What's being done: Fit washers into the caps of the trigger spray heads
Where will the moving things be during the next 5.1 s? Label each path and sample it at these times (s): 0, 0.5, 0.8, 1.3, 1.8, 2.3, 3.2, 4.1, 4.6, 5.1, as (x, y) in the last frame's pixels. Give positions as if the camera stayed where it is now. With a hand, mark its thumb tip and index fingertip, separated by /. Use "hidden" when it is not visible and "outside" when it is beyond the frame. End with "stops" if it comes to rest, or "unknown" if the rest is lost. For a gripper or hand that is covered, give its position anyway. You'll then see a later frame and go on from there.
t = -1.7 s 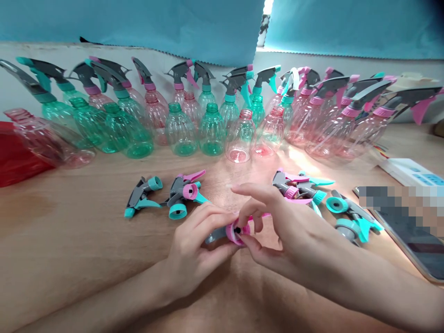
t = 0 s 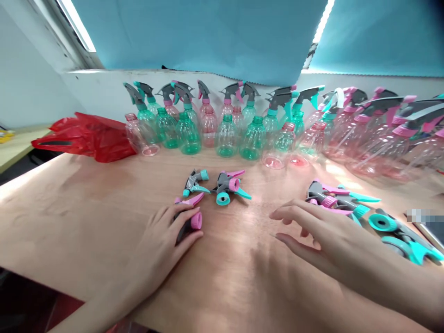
pink and grey trigger spray head: (188, 220) (194, 200) stops
pink and grey trigger spray head: (320, 194) (320, 194) (320, 194) (332, 191) (291, 186) (284, 219) (277, 208) (286, 216) (287, 213) (282, 212)
white ring washer: (210, 216) (200, 211) (196, 209) stops
white ring washer: hidden hidden hidden hidden (300, 194) (294, 226) (284, 212) (295, 222) (293, 218) (291, 213)
left hand: (197, 228)/(198, 211) (230, 222)/(238, 201) (315, 199)/(316, 198) (325, 190)/(332, 197) (299, 196)/(306, 186) (288, 228)/(300, 216) (282, 216)/(293, 213) (290, 228)/(303, 216) (295, 227)/(303, 218) (284, 219)/(292, 207)
right hand: (284, 235)/(275, 225) (326, 232)/(313, 213) unknown

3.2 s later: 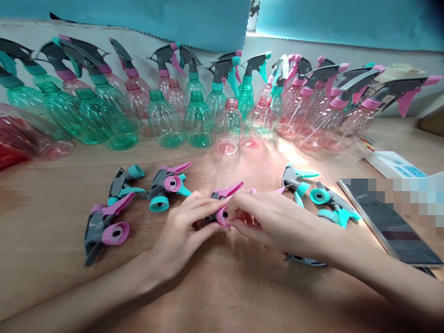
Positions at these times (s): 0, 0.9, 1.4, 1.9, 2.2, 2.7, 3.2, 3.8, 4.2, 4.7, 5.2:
pink and grey trigger spray head: (219, 211) (227, 221) (223, 221) (219, 219) (220, 222) (220, 224) (219, 223) (215, 219) stops
white ring washer: (225, 216) (234, 227) (231, 224) (227, 220) (229, 222) (229, 224) (228, 224) (224, 222) (224, 223) (222, 221) (227, 212)
left hand: (223, 221)/(234, 215) (230, 234)/(242, 219) (230, 238)/(239, 225) (222, 228)/(227, 213) (228, 234)/(230, 221) (228, 237)/(230, 224) (226, 230)/(230, 225) (220, 226)/(229, 219) (220, 226)/(229, 220) (223, 225)/(226, 216) (229, 229)/(224, 213)
right hand: (235, 221)/(235, 226) (246, 224)/(252, 226) (244, 230)/(241, 240) (230, 226)/(240, 224) (229, 232)/(238, 221) (229, 239)/(241, 228) (231, 236)/(237, 227) (239, 230)/(236, 230) (237, 225)/(233, 227) (235, 225)/(228, 230) (235, 217)/(237, 214)

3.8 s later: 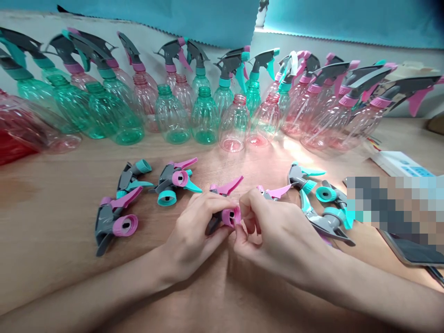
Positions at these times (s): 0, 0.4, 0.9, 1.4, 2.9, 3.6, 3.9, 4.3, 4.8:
white ring washer: (232, 216) (233, 216) (231, 214) (236, 206) (230, 210) (229, 210) (228, 210) (230, 211) (231, 218)
left hand: (228, 220)/(238, 212) (228, 220)/(239, 213) (231, 219)/(235, 210) (238, 222)/(234, 206) (238, 221)/(230, 197) (238, 224)/(230, 197) (240, 224)/(231, 198) (240, 224)/(232, 198) (242, 231)/(234, 202)
right hand: (247, 224)/(245, 223) (246, 219)/(242, 220) (244, 218)/(238, 223) (244, 210)/(246, 207) (232, 206)/(239, 209) (243, 207)/(238, 208) (245, 210)/(242, 210) (243, 214)/(238, 214) (241, 221)/(232, 220)

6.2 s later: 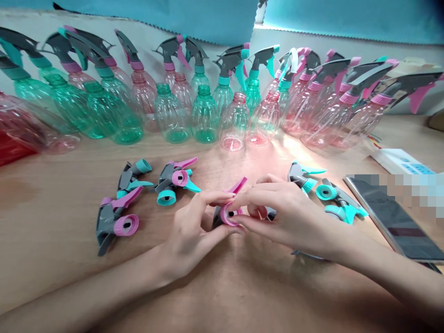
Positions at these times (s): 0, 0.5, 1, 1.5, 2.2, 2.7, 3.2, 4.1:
pink and grey trigger spray head: (227, 213) (228, 214) (231, 216) (228, 213) (168, 227) (162, 221) stops
pink and grey trigger spray head: (271, 214) (271, 214) (271, 214) (271, 214) (271, 214) (271, 214) (271, 214) (278, 204)
left hand: (241, 227)/(232, 200) (241, 227)/(232, 199) (245, 233)/(236, 202) (244, 228)/(233, 200) (175, 262)/(192, 246) (187, 195)/(190, 178) (184, 182)/(189, 170) (276, 212)/(277, 212)
right hand: (236, 218)/(231, 215) (240, 217)/(235, 224) (246, 221)/(237, 222) (244, 220)/(241, 224) (253, 238)/(241, 241) (256, 243)/(244, 231) (270, 227)/(257, 213) (312, 200)/(304, 189)

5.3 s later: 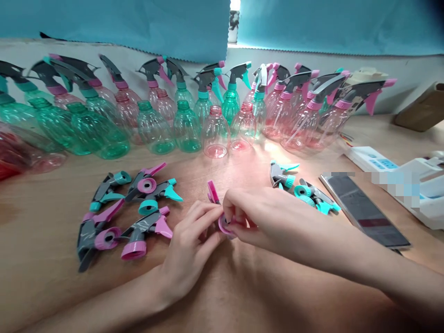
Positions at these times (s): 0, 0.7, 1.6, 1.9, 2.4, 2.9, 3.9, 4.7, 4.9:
pink and grey trigger spray head: (222, 217) (219, 216) (222, 222) (226, 223) (225, 222) (223, 222) (225, 225) (232, 233) (231, 230)
white ring washer: (228, 223) hidden (228, 225) (231, 226) (230, 225) (227, 224) (227, 229) (234, 239) (243, 265)
left hand: (223, 226)/(231, 225) (220, 225)/(236, 213) (225, 231)/(234, 210) (227, 232)/(236, 213) (227, 232)/(236, 213) (222, 231)/(231, 209) (227, 232)/(235, 213) (232, 242)/(240, 233) (233, 241)/(238, 227)
right hand: (234, 225)/(237, 226) (236, 226)/(238, 222) (239, 226)/(238, 243) (247, 229)/(235, 236) (241, 231)/(241, 238) (239, 230)/(249, 250) (235, 229)/(237, 242) (235, 234)/(239, 247) (244, 249)/(249, 260)

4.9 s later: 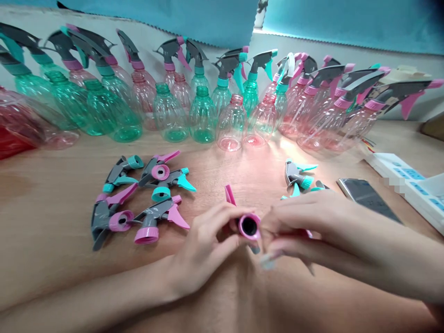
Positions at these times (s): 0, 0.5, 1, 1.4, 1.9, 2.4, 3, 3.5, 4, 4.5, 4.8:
pink and grey trigger spray head: (245, 224) (242, 219) (243, 218) (246, 223) (247, 226) (248, 227) (246, 227) (246, 225) (251, 228) (151, 207) (136, 208)
white ring washer: (267, 262) (249, 216) (249, 220) (251, 225) (254, 228) (254, 230) (253, 230) (252, 228) (257, 234) (160, 213) hidden
left hand: (249, 236)/(256, 222) (243, 228)/(252, 206) (250, 232)/(254, 212) (252, 235)/(256, 214) (250, 241)/(257, 224) (249, 240)/(259, 225) (249, 239)/(257, 231) (245, 236)/(257, 226) (244, 238)/(260, 217) (155, 224)/(175, 195) (124, 223)/(149, 201)
right hand: (268, 245)/(273, 257) (264, 223)/(265, 239) (264, 221)/(269, 223) (267, 224)/(269, 225) (261, 234)/(266, 230) (263, 231)/(265, 225) (262, 230)/(261, 229) (262, 228)/(258, 225) (291, 218)/(287, 215) (279, 250)/(273, 214) (277, 246)/(276, 215)

